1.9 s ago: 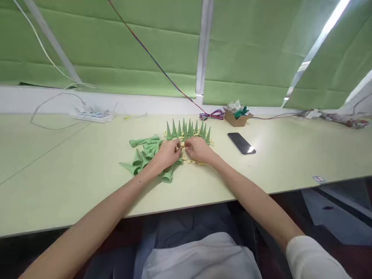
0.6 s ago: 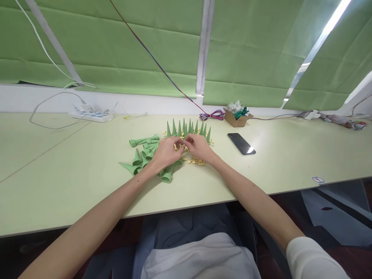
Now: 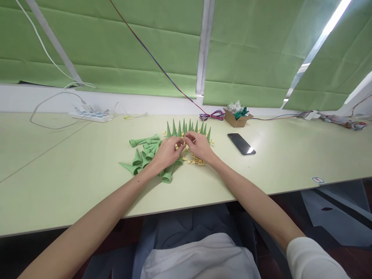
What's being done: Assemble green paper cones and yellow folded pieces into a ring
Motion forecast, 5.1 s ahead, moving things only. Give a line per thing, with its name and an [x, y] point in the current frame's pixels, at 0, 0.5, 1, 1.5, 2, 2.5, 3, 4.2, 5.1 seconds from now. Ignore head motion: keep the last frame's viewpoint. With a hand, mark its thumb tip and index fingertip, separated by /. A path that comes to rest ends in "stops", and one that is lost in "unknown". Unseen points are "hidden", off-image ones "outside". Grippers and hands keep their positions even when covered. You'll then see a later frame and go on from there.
green paper cone: hidden hidden hidden [180, 155] [182, 150] [181, 149] [182, 146] [175, 143] [176, 143]
left hand: [184, 145]/[184, 147] [180, 144]/[183, 146] [189, 153]/[185, 155] [187, 157]/[186, 157] [186, 153]/[188, 150] [184, 155]/[188, 149] [185, 153]/[190, 148] [184, 144]/[182, 142] [184, 146]/[184, 139]
right hand: [186, 138]/[184, 141] [186, 137]/[186, 140] [188, 134]/[189, 139] [188, 135]/[188, 139] [189, 133]/[189, 138] [188, 133]/[189, 138] [189, 132]/[190, 137] [183, 137]/[184, 142] [182, 137]/[183, 141]

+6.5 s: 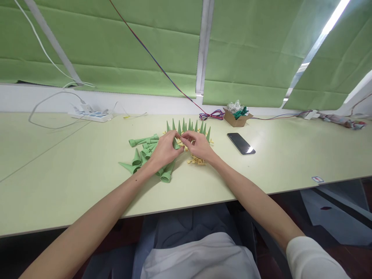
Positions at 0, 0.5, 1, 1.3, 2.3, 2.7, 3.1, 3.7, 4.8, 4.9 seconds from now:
right hand: [182, 139]/[181, 141] [182, 138]/[183, 142] [181, 138]/[183, 143] [181, 135]/[190, 145] [182, 137]/[183, 141] [182, 134]/[190, 145] [181, 139]/[183, 141] [181, 135]/[194, 144] stops

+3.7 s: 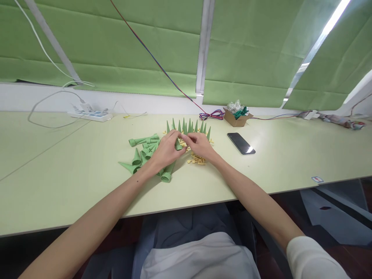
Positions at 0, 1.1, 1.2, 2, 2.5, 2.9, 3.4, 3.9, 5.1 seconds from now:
green paper cone: [178, 145] [178, 145] [178, 145] [177, 144] [176, 143] [177, 144] [179, 141] [179, 128] [178, 135]
small yellow folded paper piece: hidden hidden hidden hidden [181, 139] [182, 138] [183, 135] [187, 134] [185, 137]
left hand: [184, 145]/[183, 141] [184, 146]/[183, 141] [184, 146]/[183, 141] [183, 146]/[183, 141] [182, 145]/[182, 141] [183, 146]/[182, 141] [185, 145]/[186, 130] [185, 135]/[179, 126] [185, 140]/[183, 140]
right hand: [181, 135]/[194, 144] [182, 136]/[194, 144] [182, 135]/[194, 144] [183, 136]/[190, 145] [181, 139]/[183, 141] [182, 138]/[187, 144] [184, 134]/[188, 141] [188, 129]/[190, 136] [185, 133]/[193, 144]

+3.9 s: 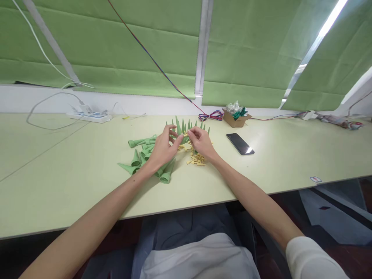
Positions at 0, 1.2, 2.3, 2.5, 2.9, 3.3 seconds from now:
green paper cone: [178, 129] [177, 136] stops
left hand: [184, 136]/[178, 127] [184, 141]/[182, 141] [186, 141]/[183, 143] [186, 142]/[183, 143] stops
right hand: [187, 130]/[189, 137] [184, 134]/[192, 145] stops

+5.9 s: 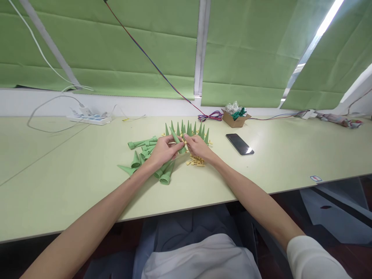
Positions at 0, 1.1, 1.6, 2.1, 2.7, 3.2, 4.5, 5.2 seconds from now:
small yellow folded paper piece: [185, 143] [184, 141] [183, 144] [181, 147] [178, 149] stops
left hand: [188, 144]/[184, 143] [187, 144]/[182, 144] [184, 145]/[181, 142] [180, 143]/[179, 140] [180, 136]/[182, 143] [180, 136]/[178, 147] stops
right hand: [182, 133]/[191, 146] [183, 134]/[194, 145] [181, 136]/[192, 146] [180, 137]/[187, 150] [175, 152]/[183, 155] [175, 152]/[179, 154] stops

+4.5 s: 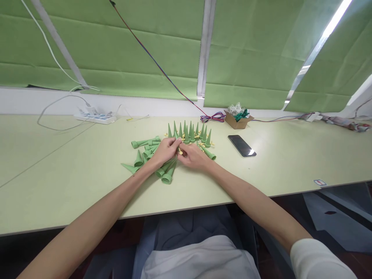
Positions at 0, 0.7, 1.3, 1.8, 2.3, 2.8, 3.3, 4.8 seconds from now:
green paper cone: [178, 147] [178, 147] [183, 145] [186, 145] [192, 138] stops
left hand: [185, 139]/[178, 149] [184, 137]/[178, 148] [184, 138]/[176, 149] [184, 137]/[185, 143] [186, 141]/[185, 144] [186, 142]/[185, 147] stops
right hand: [179, 154]/[181, 156] [179, 153]/[180, 155] [181, 146]/[184, 148] [184, 140]/[193, 145] [195, 131]/[195, 135] [195, 135]/[194, 137] [194, 138]/[195, 141] [193, 135]/[193, 139]

